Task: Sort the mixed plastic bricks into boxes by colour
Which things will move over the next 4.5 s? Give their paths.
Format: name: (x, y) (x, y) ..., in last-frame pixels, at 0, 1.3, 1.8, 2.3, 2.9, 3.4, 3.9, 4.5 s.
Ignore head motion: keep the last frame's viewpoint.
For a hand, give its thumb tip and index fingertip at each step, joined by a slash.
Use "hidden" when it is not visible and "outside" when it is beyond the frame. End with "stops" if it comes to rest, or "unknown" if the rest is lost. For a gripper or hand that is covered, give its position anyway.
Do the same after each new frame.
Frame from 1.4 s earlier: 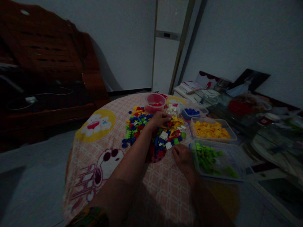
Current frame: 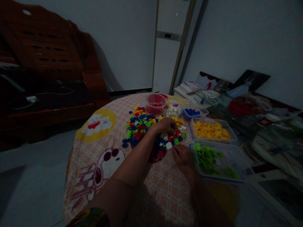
small red brick: hidden hidden hidden hidden (172, 120) (156, 106) hidden hidden
left hand: (173, 133)/(175, 131) (156, 108)/(155, 103) (177, 127)/(181, 126) (177, 130)/(180, 130) (172, 123)/(177, 125) (157, 107)/(157, 106) (156, 107)/(155, 102) (168, 134)/(171, 130)

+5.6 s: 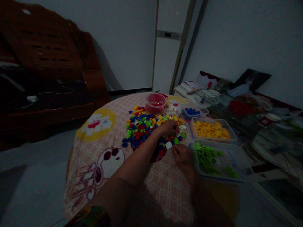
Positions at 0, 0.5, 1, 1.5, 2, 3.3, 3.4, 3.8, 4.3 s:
left hand: (175, 133)/(177, 133) (168, 112)/(167, 109) (157, 107)/(156, 102) (156, 118)/(159, 116) (155, 131)/(157, 130) (159, 123)/(163, 121) (156, 123)/(161, 121) (159, 125)/(162, 123) (161, 126)/(163, 124)

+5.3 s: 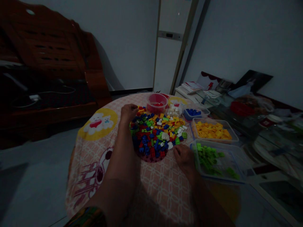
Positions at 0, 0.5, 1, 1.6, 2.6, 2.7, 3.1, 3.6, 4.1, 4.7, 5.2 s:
left hand: (137, 109)/(138, 108) (145, 108)/(144, 104) (145, 115)/(145, 114) (158, 124)/(159, 119) unknown

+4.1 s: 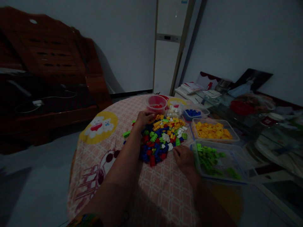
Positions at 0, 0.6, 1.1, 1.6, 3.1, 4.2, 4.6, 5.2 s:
left hand: (156, 115)/(155, 114) (156, 111)/(156, 106) (157, 123)/(161, 122) (165, 125)/(168, 125) (156, 121)/(157, 120) (146, 124)/(148, 121) (149, 121)/(150, 119) (150, 124)/(149, 125)

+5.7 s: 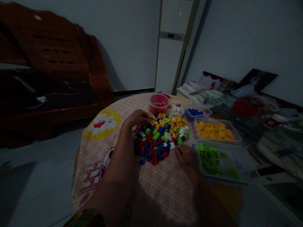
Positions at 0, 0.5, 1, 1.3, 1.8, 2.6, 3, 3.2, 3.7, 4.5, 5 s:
left hand: (150, 122)/(150, 122) (154, 122)/(156, 121) (156, 126)/(157, 125) (160, 131)/(163, 128) (159, 126)/(163, 124) (165, 127)/(169, 126) (171, 132)/(174, 130) (172, 133)/(175, 132) stops

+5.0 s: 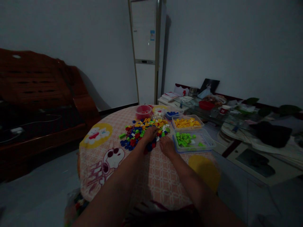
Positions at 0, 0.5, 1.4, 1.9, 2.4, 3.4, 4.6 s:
left hand: (157, 132)/(160, 130) (157, 132)/(159, 130) (157, 132)/(159, 130) (157, 132)/(159, 131) (157, 131)/(159, 130) (167, 126)/(168, 127) unknown

